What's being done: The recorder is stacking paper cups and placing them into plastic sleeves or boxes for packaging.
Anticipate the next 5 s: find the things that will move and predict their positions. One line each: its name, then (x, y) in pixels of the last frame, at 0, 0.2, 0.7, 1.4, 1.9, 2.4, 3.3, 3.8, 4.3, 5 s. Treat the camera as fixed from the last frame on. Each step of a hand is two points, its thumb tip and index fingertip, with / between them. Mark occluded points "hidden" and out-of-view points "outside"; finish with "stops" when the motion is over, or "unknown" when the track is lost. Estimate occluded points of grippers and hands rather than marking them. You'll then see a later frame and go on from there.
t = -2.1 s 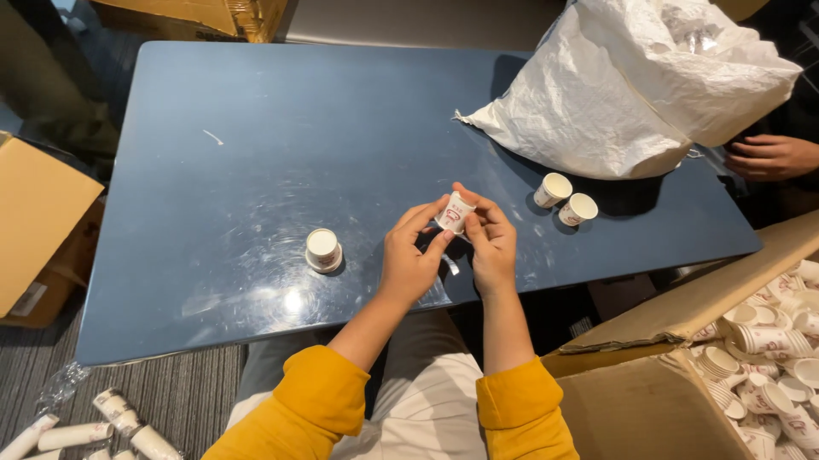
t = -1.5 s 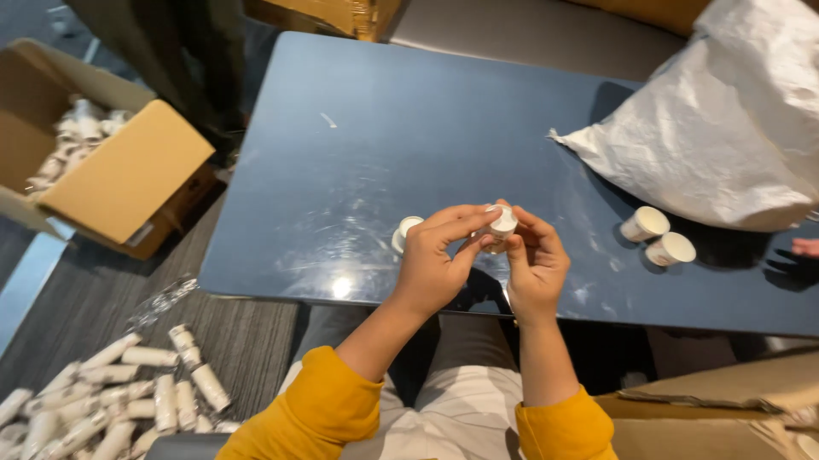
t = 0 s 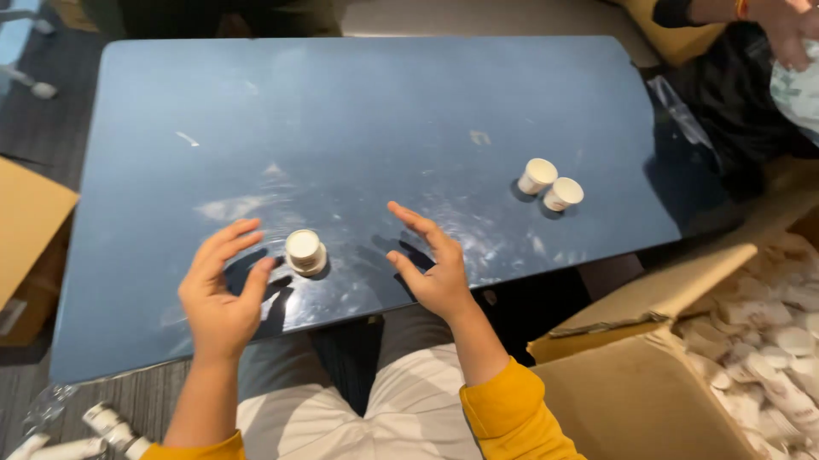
white printed paper cup: (536, 176) (536, 176) (536, 176) (493, 196) (464, 241) (344, 237) (312, 226) (319, 226) (326, 229) (330, 230)
white printed paper cup: (562, 195) (562, 195) (542, 202) (534, 207) (486, 203) stops
left hand: (269, 260)/(259, 239) (298, 271)/(293, 265) (480, 235)/(479, 186) (498, 217)/(494, 169) (450, 250)/(454, 212) (339, 244)/(336, 224) (308, 238)/(307, 220) (314, 238)/(311, 221) (319, 246)/(314, 220) (326, 272)/(299, 209)
right hand: (392, 256)/(397, 212) (553, 194)/(577, 180) (520, 202)/(529, 188) (518, 216)/(535, 173) (461, 260)/(463, 220) (371, 242)/(369, 221) (341, 244)/(330, 201) (342, 238)/(331, 205) (332, 248)/(335, 208) (338, 247)/(340, 206)

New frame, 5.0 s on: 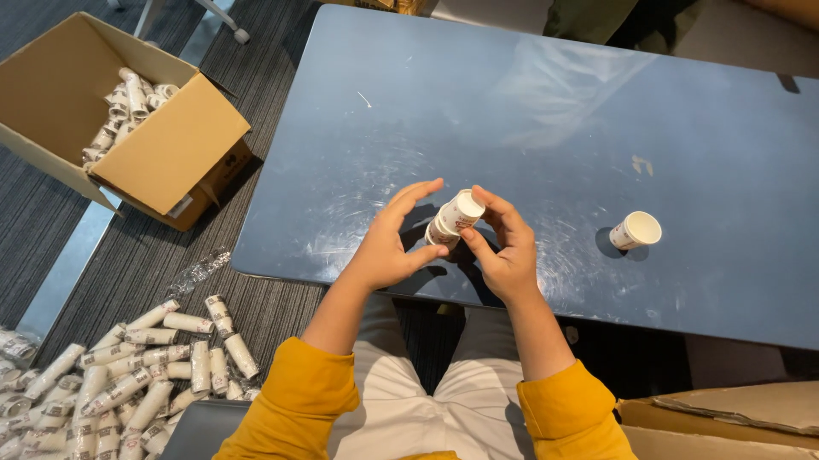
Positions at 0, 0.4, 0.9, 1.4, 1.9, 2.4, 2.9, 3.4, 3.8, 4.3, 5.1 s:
white printed paper cup: (462, 211) (449, 214) (446, 224) (446, 220) (446, 220) (446, 220) (446, 220) (446, 220) (446, 220) (446, 220) hidden
white printed paper cup: (635, 231) (635, 231) (635, 231) (635, 231) (613, 231) (600, 229) (588, 219) (575, 210) (593, 228) (486, 206) (454, 222)
white printed paper cup: hidden hidden hidden hidden hidden (641, 233) (616, 244) (644, 238) (652, 243) stops
left hand: (445, 249)/(440, 184) (443, 231)/(448, 203) (436, 217)/(438, 210) (424, 216)/(425, 200) (616, 257)/(620, 209) (605, 246)/(610, 209) (582, 222)/(588, 205) (577, 216)/(580, 189) (596, 246)/(596, 211) (473, 220)/(478, 185) (439, 218)/(462, 191)
right hand: (461, 230)/(476, 191) (456, 230)/(462, 192) (452, 238)/(450, 210) (563, 223)/(584, 202) (613, 237)/(611, 236) (654, 236)/(635, 229) (599, 250)/(619, 223) (617, 238)/(648, 205) (625, 234)/(667, 213) (498, 227)/(509, 203) (462, 236)/(468, 215)

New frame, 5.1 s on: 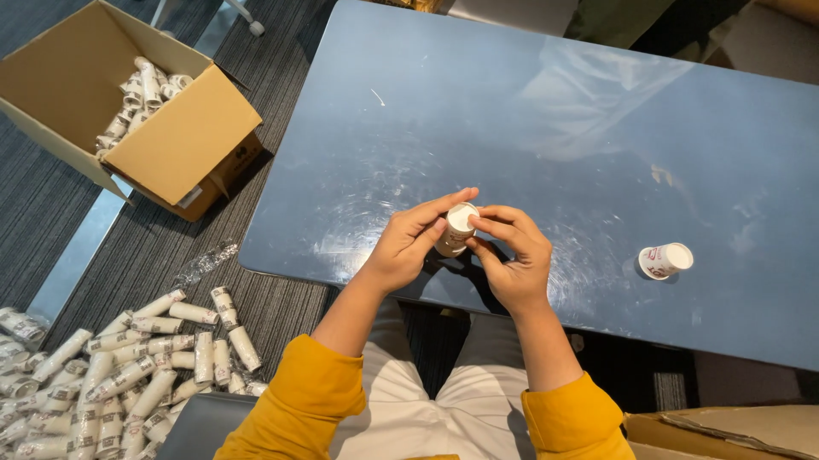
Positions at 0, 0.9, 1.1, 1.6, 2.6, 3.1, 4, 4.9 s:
white printed paper cup: (664, 261) (664, 261) (664, 261) (603, 260) (460, 226) (450, 233) (451, 215) hidden
left hand: (444, 219)/(469, 193) (417, 218)/(432, 196) (473, 270)/(486, 265) (577, 265)/(592, 230) (444, 238)/(451, 219) (435, 235)/(446, 224) (447, 241)/(445, 182) unknown
right hand: (467, 238)/(474, 218) (569, 242)/(584, 232) (681, 250)/(715, 238) (591, 273)/(628, 231) (469, 238)/(473, 210) (455, 245)/(458, 220) (536, 196)/(566, 170) outside

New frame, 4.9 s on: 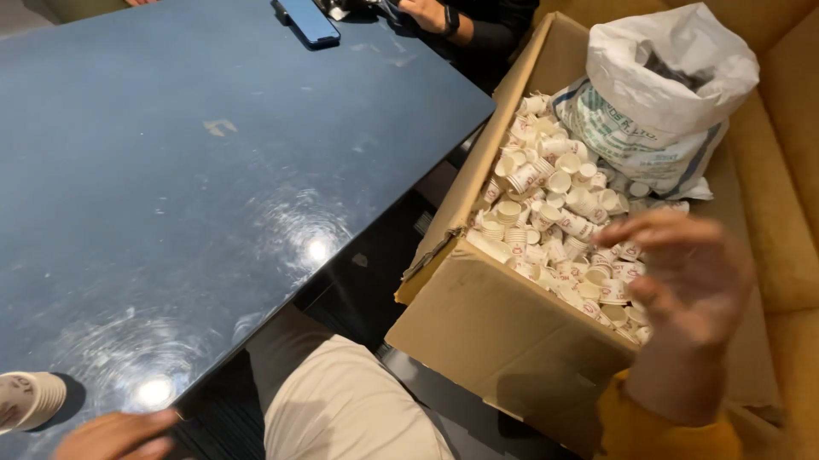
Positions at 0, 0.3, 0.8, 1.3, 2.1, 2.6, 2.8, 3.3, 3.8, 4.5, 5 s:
bunch of nested paper cups: hidden hidden hidden hidden (605, 207) (549, 128) (382, 159) (298, 211) (298, 223) (312, 224) (305, 219)
short stack of paper cups: hidden hidden hidden hidden (589, 193) (549, 89) (358, 124) (265, 176) (260, 182) (256, 190) (264, 190)
right hand: (622, 280)/(631, 242) (550, 221)/(563, 183) (513, 279)/(500, 226) (525, 256)/(508, 228) (608, 227)/(604, 204) (576, 157)/(546, 97) (406, 175)/(373, 130) (329, 213)/(285, 166) (329, 227)/(277, 158) (310, 198)/(290, 165) (338, 235)/(285, 167)

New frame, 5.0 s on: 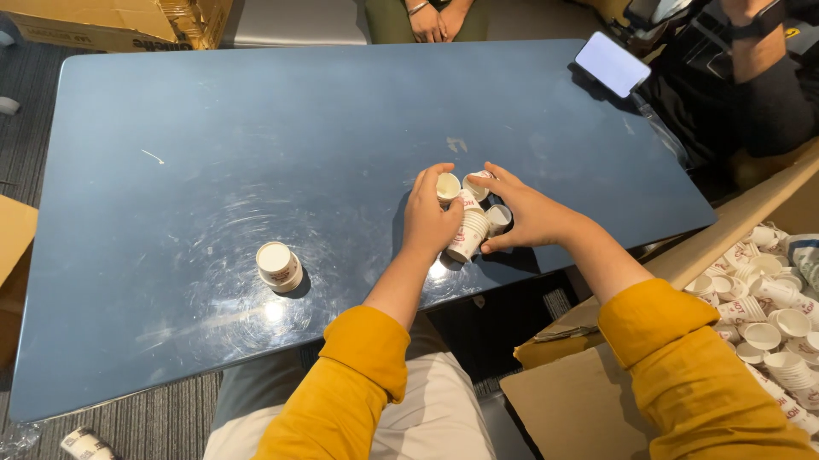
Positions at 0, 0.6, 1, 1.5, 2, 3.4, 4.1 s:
stack of white paper cups: (279, 267) (279, 267) (279, 267) (279, 267) (254, 268) (269, 267) (270, 265)
white printed paper cup: (477, 185) (488, 178) (528, 151) (525, 150) (391, 247) (327, 265) (325, 266)
left hand: (459, 198)/(449, 167) (484, 204)/(456, 159) (481, 201)/(457, 168) (320, 282)/(277, 245) (271, 285)/(239, 228) (273, 291)/(247, 227) (278, 293)/(248, 227)
right hand: (486, 254)/(469, 178) (491, 216)/(483, 167) (518, 168)/(526, 142) (515, 163)/(530, 142) (389, 262)/(396, 242) (295, 295)/(321, 261) (293, 293)/(320, 262)

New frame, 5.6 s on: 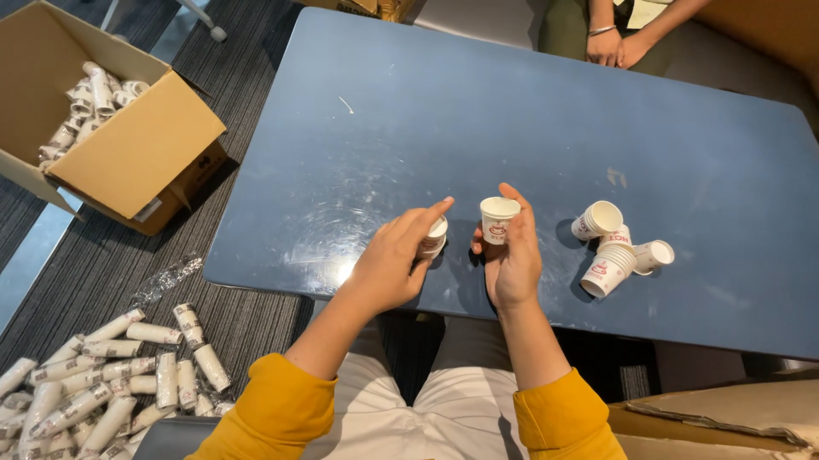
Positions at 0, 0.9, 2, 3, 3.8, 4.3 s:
bunch of nested paper cups: (614, 259) (614, 259) (614, 259) (620, 270) (633, 259) (636, 268)
white printed paper cup: (499, 220) (560, 219) (585, 224) (529, 219) (537, 236) (466, 214)
white printed paper cup: hidden (551, 216) (538, 227) (550, 220) stops
left hand: (426, 265)/(446, 199) (539, 212)/(548, 221) (529, 239)/(527, 210) (532, 237)/(534, 200) (546, 258)/(525, 224) (462, 237)/(450, 197)
right hand: (523, 213)/(505, 191) (549, 225)/(584, 206) (610, 232)/(603, 205) (602, 280)/(647, 259) (615, 276)/(648, 268) (514, 242)/(527, 222)

